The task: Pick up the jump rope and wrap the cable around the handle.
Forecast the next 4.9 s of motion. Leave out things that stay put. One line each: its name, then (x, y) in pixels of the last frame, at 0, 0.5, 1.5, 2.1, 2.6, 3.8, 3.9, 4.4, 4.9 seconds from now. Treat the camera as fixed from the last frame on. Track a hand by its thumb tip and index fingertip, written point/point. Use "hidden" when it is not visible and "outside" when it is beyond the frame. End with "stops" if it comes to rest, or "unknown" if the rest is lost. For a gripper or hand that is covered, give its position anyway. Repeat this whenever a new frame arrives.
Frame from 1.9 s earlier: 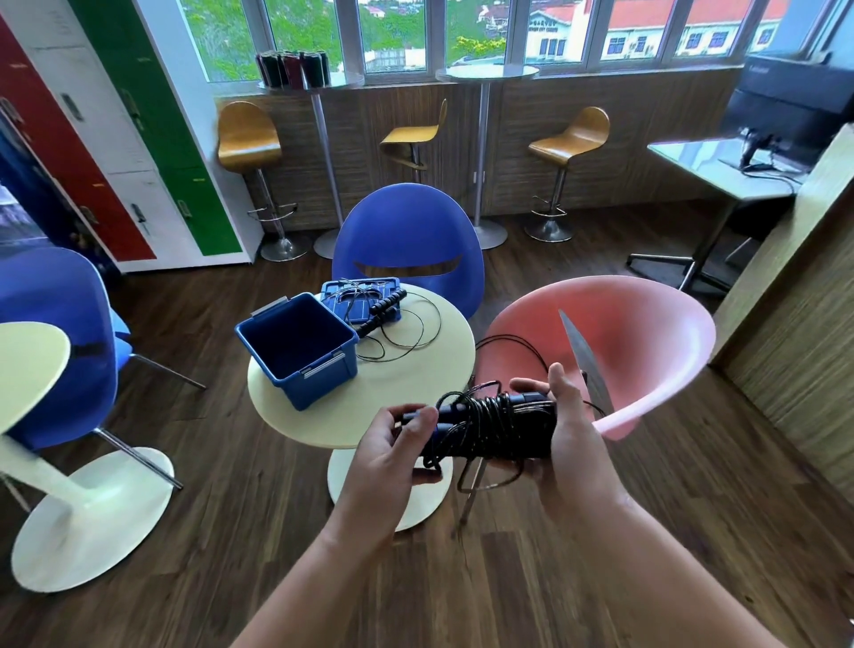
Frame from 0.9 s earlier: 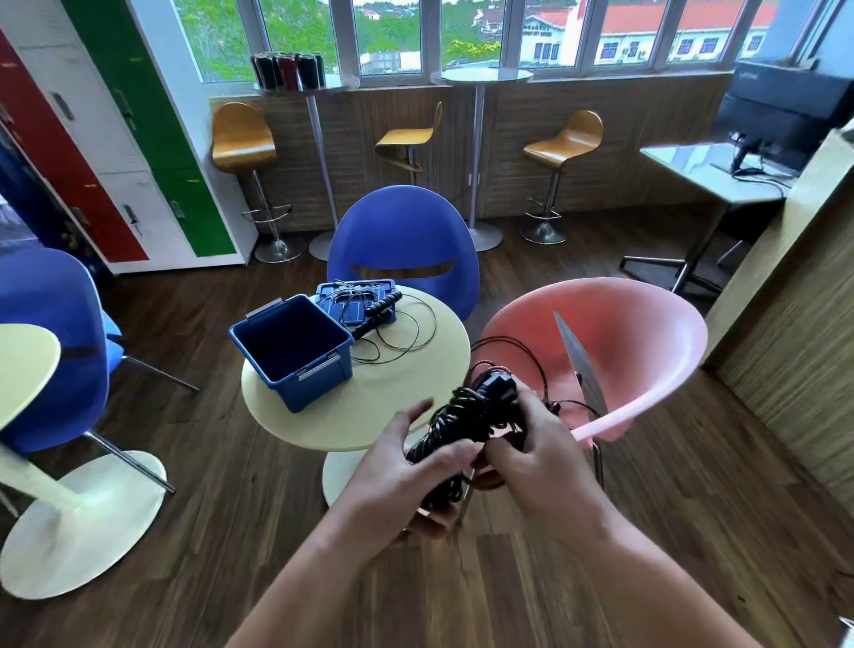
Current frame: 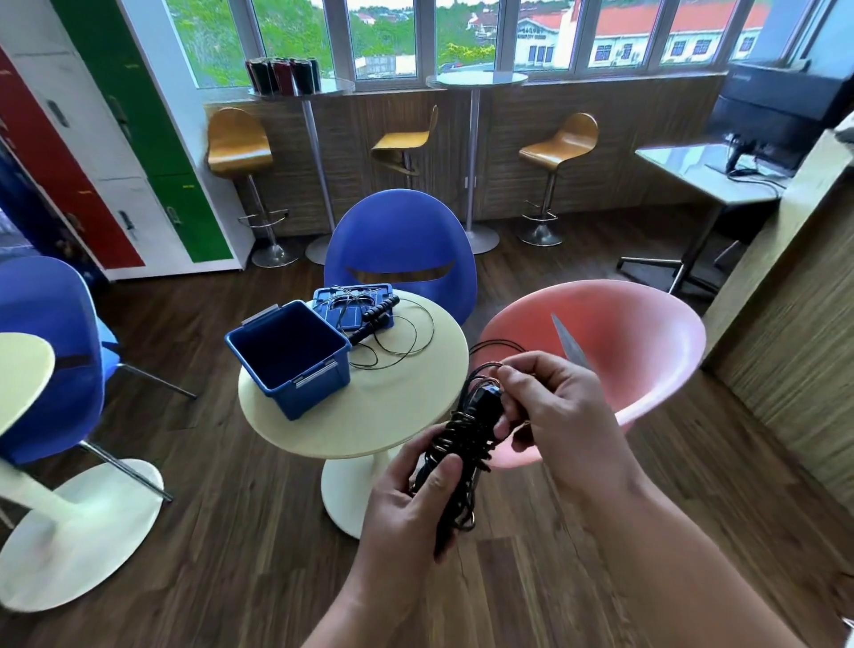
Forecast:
black jump rope: (463, 448) (467, 450) (405, 415) (396, 400) (428, 412) (453, 438) (456, 442) (467, 442) (322, 389)
left hand: (464, 462)/(458, 433) (451, 475)/(456, 435) (378, 410)/(435, 420) (369, 392)/(413, 389) (395, 403)/(443, 414) (440, 451)/(439, 434) (438, 455)/(438, 437) (426, 471)/(438, 452) (282, 411)/(285, 398)
right hand: (509, 368)/(502, 379) (498, 391)/(490, 401) (470, 457)/(462, 442) (443, 468)/(440, 472) (465, 434)/(481, 447) (454, 448)/(449, 432) (451, 455)/(447, 437) (462, 446)/(461, 429) (316, 400)/(324, 385)

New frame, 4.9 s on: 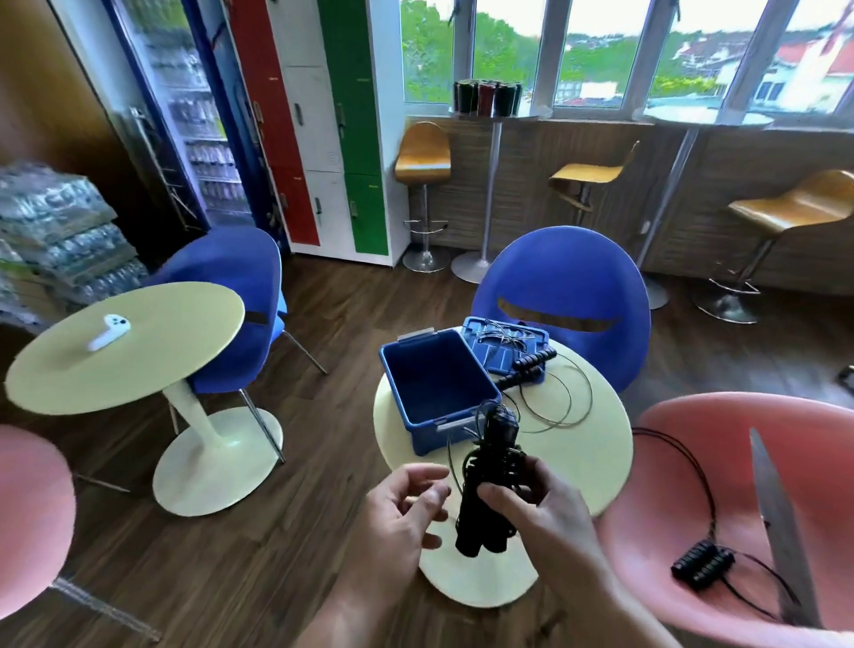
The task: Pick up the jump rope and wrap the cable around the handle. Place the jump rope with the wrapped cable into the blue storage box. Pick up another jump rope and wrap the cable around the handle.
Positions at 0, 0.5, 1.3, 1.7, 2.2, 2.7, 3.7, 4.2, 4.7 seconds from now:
black jump rope: (491, 478) (464, 397) (425, 357) (411, 377) (410, 381) (413, 375) hidden hidden hidden
black jump rope with ribbed handles: (527, 369) (527, 369) (527, 369) (527, 369) (527, 369) (527, 369) (531, 363) (526, 386) (557, 374)
left hand: (443, 490)/(453, 479) (436, 407)/(442, 399) (401, 374)/(404, 365) (396, 379)/(395, 373) (394, 380)/(394, 374) (397, 371)/(396, 365) (520, 344)/(526, 337) (529, 363)/(528, 361) (548, 356)/(560, 351)
right hand: (484, 492)/(494, 474) (455, 402)/(467, 394) (414, 368)/(429, 361) (402, 391)/(420, 382) (400, 391)/(415, 388) (406, 379)/(424, 376) (525, 356)/(535, 359) (531, 368)/(530, 374) (580, 338)/(566, 345)

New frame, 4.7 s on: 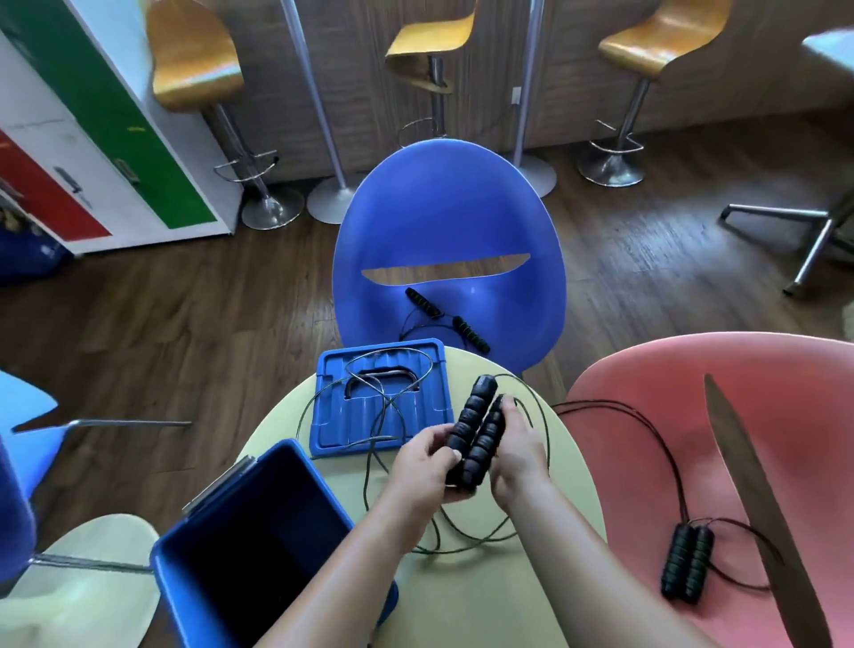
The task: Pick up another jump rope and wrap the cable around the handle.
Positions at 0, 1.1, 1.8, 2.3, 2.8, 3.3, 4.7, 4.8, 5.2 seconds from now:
black jump rope with ribbed handles: (475, 432) (521, 508) outside outside hidden hidden hidden hidden hidden
left hand: (455, 461)/(471, 441) (405, 395)/(398, 409) (495, 639)/outside outside unknown
right hand: (496, 396)/(478, 409) (507, 498)/(507, 488) outside unknown

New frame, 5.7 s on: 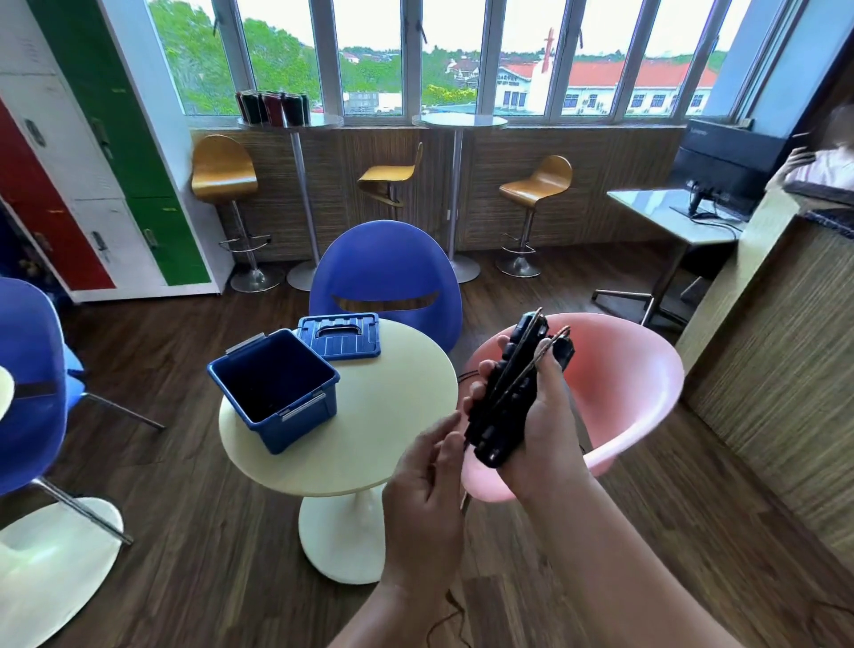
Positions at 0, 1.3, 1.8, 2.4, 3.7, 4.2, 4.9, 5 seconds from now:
black jump rope with ribbed handles: (515, 391) (495, 375) (499, 365) (486, 367) (429, 368) (435, 442) (398, 393) (403, 389)
left hand: (459, 439)/(469, 421) (448, 419)/(462, 444) (467, 432)/(474, 457) (438, 408)/(453, 407) (407, 355)/(404, 370) (419, 419)/(403, 422) (356, 369)/(358, 397) (358, 370)/(356, 401)
right hand: (531, 344)/(495, 349) (474, 343)/(475, 338) (486, 325)/(479, 327) (488, 331)/(470, 332) (414, 467)/(407, 485) (476, 411)/(484, 419) (381, 448)/(376, 480) (380, 461)/(380, 500)

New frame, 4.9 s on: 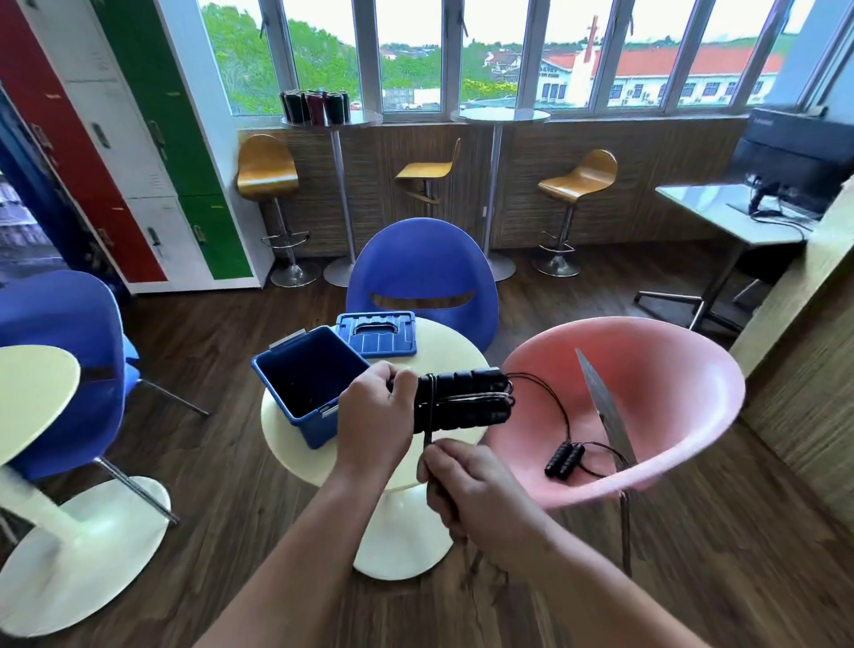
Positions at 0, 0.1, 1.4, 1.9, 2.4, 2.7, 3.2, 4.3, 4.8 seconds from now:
black jump rope with ribbed handles: (447, 399) (452, 396) (455, 392) (424, 471) (414, 387) (427, 378) (402, 452) (408, 382) (408, 387)
left hand: (403, 373)/(405, 402) (405, 374)/(404, 406) (408, 352)/(404, 393) (415, 403)/(405, 429) (368, 348)/(367, 383) (379, 347)/(383, 378) (388, 384)/(382, 409) (359, 339)/(361, 376) (367, 345)/(369, 374)
right hand: (428, 456)/(424, 489) (428, 470)/(428, 510) (438, 449)/(449, 485) (458, 406)/(463, 416) (424, 441)/(425, 445) (429, 440)/(415, 453) (448, 415)/(459, 422) (429, 444)/(405, 464) (428, 447)/(423, 459)

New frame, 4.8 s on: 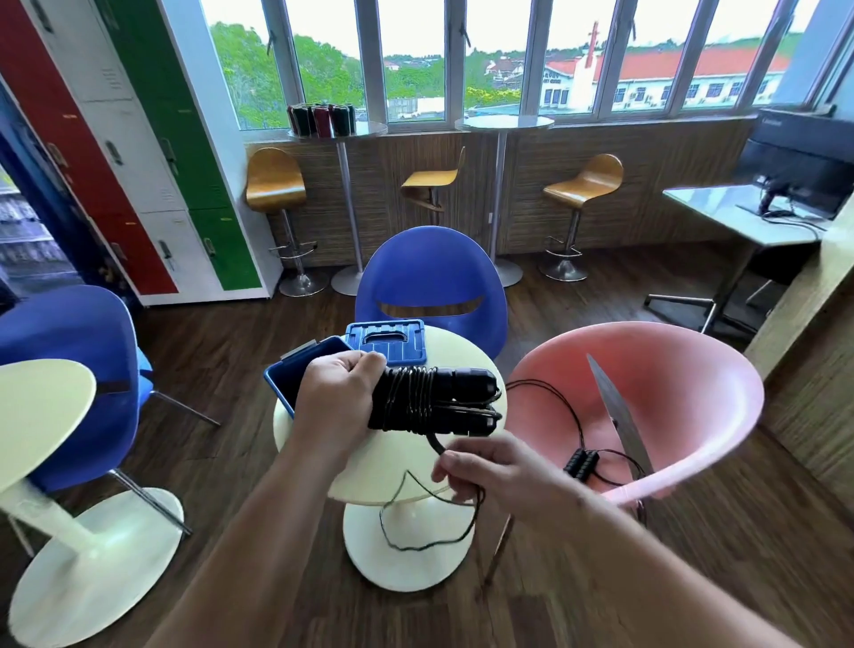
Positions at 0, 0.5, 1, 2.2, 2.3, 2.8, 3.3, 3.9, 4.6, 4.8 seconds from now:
black jump rope with ribbed handles: (423, 401) (420, 442) (416, 393) (414, 397) (425, 400) (441, 473) (423, 408) (454, 413) (452, 413) (431, 417)
left hand: (380, 359)/(383, 388) (411, 369)/(400, 394) (376, 342)/(372, 372) (359, 369)/(373, 396) (370, 372)/(383, 400) (420, 398)/(407, 424) (368, 372)/(382, 401) (422, 410)/(442, 420) (450, 467)/(456, 369) (442, 457)/(438, 380)
right hand: (444, 462)/(439, 474) (466, 396)/(475, 413) (453, 394)/(449, 421) (451, 469)/(444, 496) (444, 475)/(441, 504) (472, 425)/(499, 422) (446, 422)/(443, 443) (474, 406)/(468, 424) (465, 423)/(455, 420) (485, 440)/(483, 456)

